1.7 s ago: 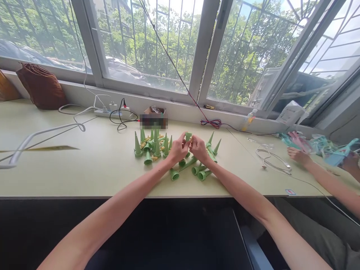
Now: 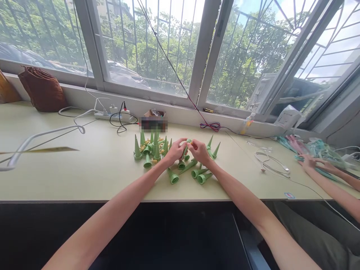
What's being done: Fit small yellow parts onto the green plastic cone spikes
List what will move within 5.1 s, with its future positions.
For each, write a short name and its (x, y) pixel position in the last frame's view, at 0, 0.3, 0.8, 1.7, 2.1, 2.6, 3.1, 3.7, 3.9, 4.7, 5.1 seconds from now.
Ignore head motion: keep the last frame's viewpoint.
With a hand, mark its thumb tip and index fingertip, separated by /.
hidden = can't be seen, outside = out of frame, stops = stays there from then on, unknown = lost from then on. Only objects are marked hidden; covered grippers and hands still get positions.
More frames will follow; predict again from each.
green plastic cone spike: (184, 149) (184, 150) (184, 148) (186, 150) (188, 156) (191, 160) (191, 158) stops
left hand: (188, 143)/(190, 139) (189, 143)/(190, 139) (187, 141)/(188, 138) (191, 146)/(189, 144) (191, 149)/(191, 147) (191, 153)/(190, 151) (192, 152)/(190, 151) (192, 155)/(192, 150) (192, 158)/(193, 152) (189, 160)/(193, 151) (189, 161)/(193, 151)
right hand: (188, 144)/(194, 149) (188, 145)/(194, 149) (192, 140)/(194, 147) (194, 148)/(188, 147) (192, 149)/(192, 154) (194, 151)/(192, 152) (196, 144)/(194, 144) stops

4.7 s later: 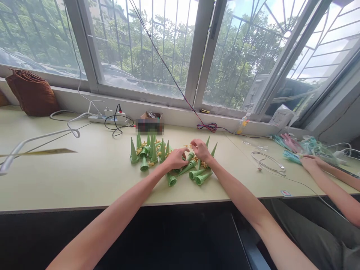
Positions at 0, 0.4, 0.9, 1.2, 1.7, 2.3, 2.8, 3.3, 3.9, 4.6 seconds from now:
green plastic cone spike: (189, 157) (189, 157) (187, 151) (186, 150) stops
left hand: (187, 162)/(191, 153) (186, 163)/(191, 152) (187, 160)/(189, 145) (187, 157)/(188, 144) (188, 153)/(185, 141) stops

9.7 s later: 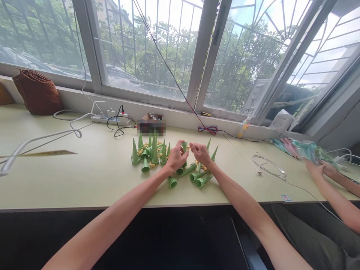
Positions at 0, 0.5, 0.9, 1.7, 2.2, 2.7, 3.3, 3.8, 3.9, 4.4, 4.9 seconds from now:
green plastic cone spike: (184, 149) (185, 149) (185, 149) (188, 150) (187, 148) (186, 148) (187, 149) (187, 146) (187, 146) (186, 144) (191, 148)
small yellow plastic part: (189, 147) (190, 148) (190, 147) (190, 147) (188, 145) (187, 144) (187, 144) (188, 143) (188, 142) (187, 140) (187, 149)
left hand: (189, 151)/(186, 143) (190, 152)/(187, 143) (192, 150)/(187, 144) (192, 150)/(187, 150) (187, 144)/(186, 149) (184, 145)/(185, 149) (184, 146)/(184, 149) (186, 144)/(185, 148) (185, 144)/(185, 148) (186, 147)/(186, 147) (189, 152)/(186, 146)
right hand: (191, 143)/(196, 152) (191, 143)/(196, 152) (191, 143)/(196, 152) (192, 142)/(197, 151) (190, 144)/(189, 150) (189, 147)/(189, 152) (189, 147)/(189, 153) (190, 144)/(189, 146) (190, 143)/(189, 146) (190, 145)/(191, 145) (190, 144)/(193, 148)

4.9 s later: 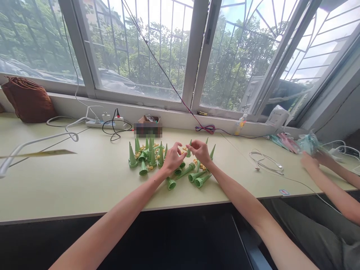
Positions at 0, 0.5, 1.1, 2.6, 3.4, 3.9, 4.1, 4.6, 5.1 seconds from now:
green plastic cone spike: (189, 149) (184, 152) (171, 138) (167, 140) (166, 144) stops
green plastic cone spike: (182, 165) (182, 165) (182, 165) (182, 165) (182, 165) (182, 157) (182, 154) (181, 148) (186, 143)
left hand: (187, 153)/(184, 147) (186, 152)/(186, 154) (174, 139)/(173, 139) (170, 141)/(168, 143) (181, 147)/(182, 145) (184, 154)/(187, 154) (184, 154)/(186, 154) (185, 150)/(185, 151) (188, 154)/(186, 148)
right hand: (187, 145)/(190, 148) (186, 145)/(186, 148) (191, 141)/(187, 148) (189, 142)/(186, 151) (182, 153)/(183, 155) (184, 161)/(183, 160) (183, 161)/(181, 158) (183, 152)/(183, 145) (186, 146)/(189, 139)

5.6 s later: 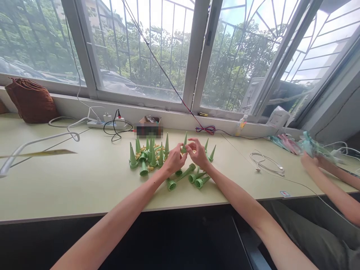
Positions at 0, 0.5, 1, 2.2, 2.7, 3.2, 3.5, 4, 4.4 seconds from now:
right hand: (187, 146)/(188, 141) (185, 151)/(181, 148) (182, 155)/(179, 156) (188, 156)/(187, 156) (191, 157)/(189, 158) (189, 155)/(190, 158) (189, 160)/(189, 158) (189, 160)/(189, 158) (190, 156)/(188, 156)

